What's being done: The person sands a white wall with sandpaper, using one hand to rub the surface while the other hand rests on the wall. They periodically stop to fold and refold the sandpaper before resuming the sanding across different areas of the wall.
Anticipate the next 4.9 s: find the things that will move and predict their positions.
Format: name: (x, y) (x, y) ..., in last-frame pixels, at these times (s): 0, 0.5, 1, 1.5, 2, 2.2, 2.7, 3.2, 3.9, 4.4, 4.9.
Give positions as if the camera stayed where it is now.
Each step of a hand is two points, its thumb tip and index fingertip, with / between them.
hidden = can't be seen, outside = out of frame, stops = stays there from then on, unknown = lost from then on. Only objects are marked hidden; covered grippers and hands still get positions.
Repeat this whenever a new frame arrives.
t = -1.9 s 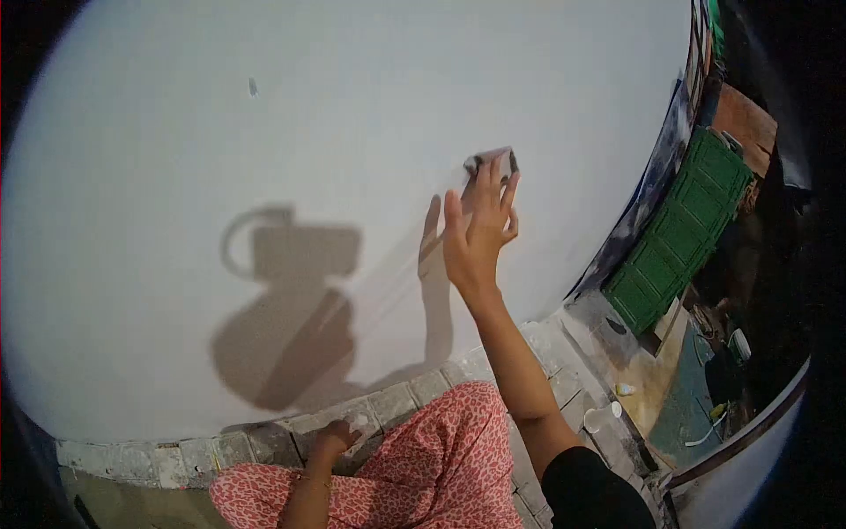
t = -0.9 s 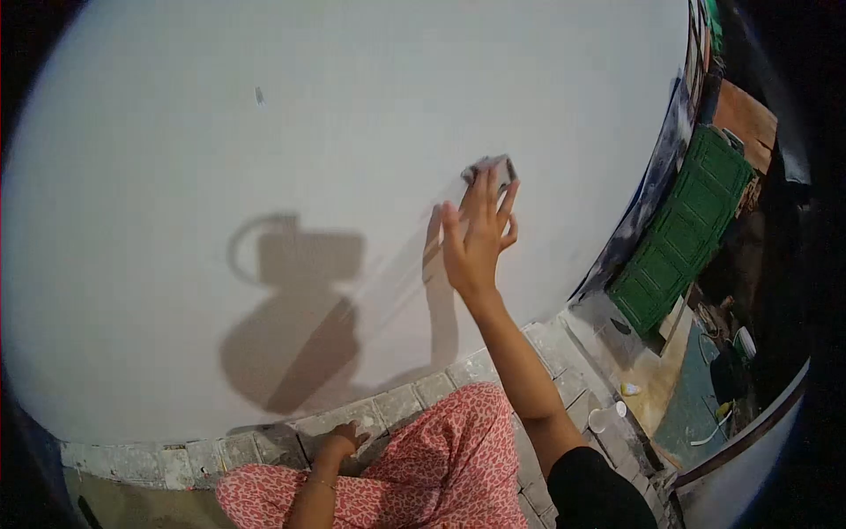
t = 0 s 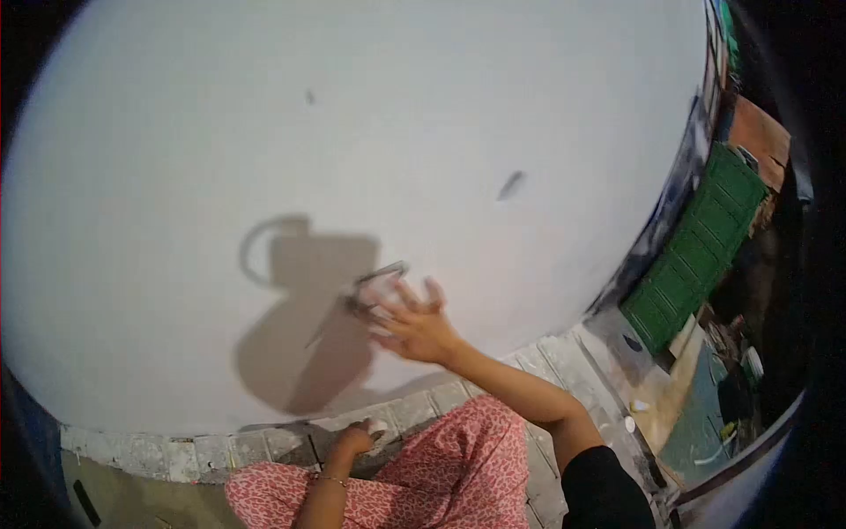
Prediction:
folded grey sandpaper: (375, 287) (399, 260) (287, 231) (476, 241) (361, 381) stops
left hand: (385, 431)/(368, 419) (386, 429)/(368, 419) (377, 438)/(369, 421) (381, 428)/(368, 415) (355, 396)/(345, 390) (369, 394)/(360, 385) (355, 393)/(348, 389) (350, 392)/(345, 391) (352, 398)/(346, 394) (350, 399)/(344, 396) (360, 407)/(349, 394)
right hand: (379, 332)/(376, 292) (395, 300)/(390, 269) (310, 288)/(287, 250) (421, 290)/(440, 255) (377, 404)/(362, 385) (375, 409)/(362, 389) (373, 408)/(364, 384) (372, 412)/(362, 386) (377, 408)/(365, 383) stops

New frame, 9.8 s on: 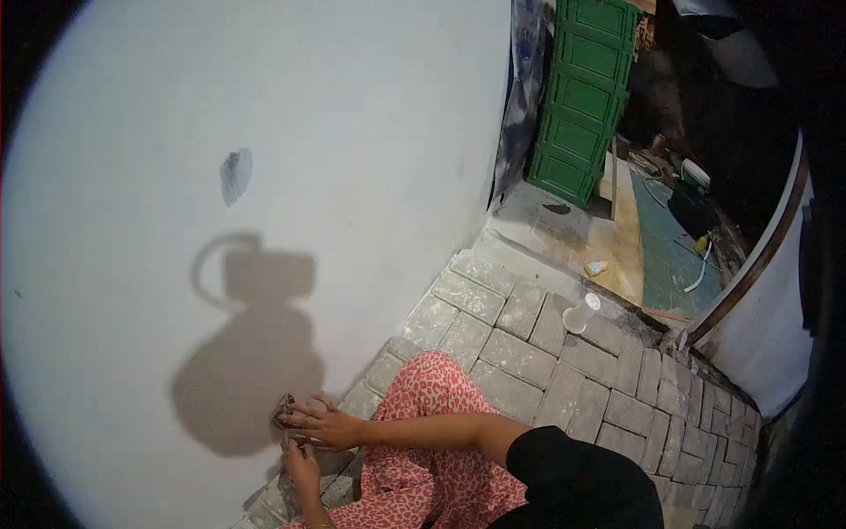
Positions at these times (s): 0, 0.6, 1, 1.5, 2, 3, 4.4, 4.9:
folded grey sandpaper: (284, 414) (284, 415) (284, 415) (286, 416) (273, 348) (96, 275) (24, 224) hidden
left hand: (306, 447)/(291, 436) (309, 446)/(298, 438) (310, 447)/(297, 438) (314, 443)/(300, 429) (275, 467)/(261, 457) unknown
right hand: (309, 445)/(285, 430) (311, 442)/(287, 430) (314, 444)/(286, 428) (311, 437)/(288, 430) (278, 387)/(259, 369) (154, 295)/(107, 300) (37, 273)/(24, 250) unknown

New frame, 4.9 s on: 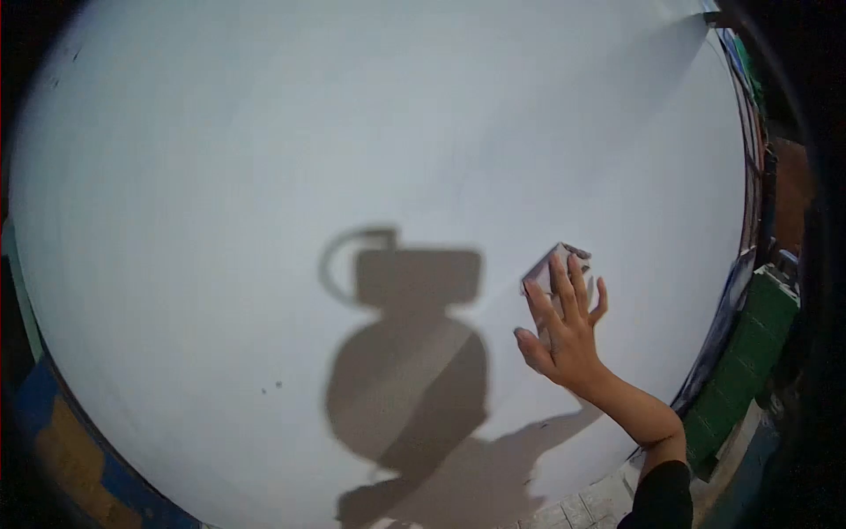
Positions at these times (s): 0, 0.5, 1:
folded grey sandpaper: (556, 267) (376, 251) (362, 307)
left hand: (442, 527)/(439, 521) (295, 525)/(285, 515) (350, 378)/(339, 314)
right hand: (522, 332)/(528, 287) (336, 340)/(331, 281) (369, 370)/(352, 326)

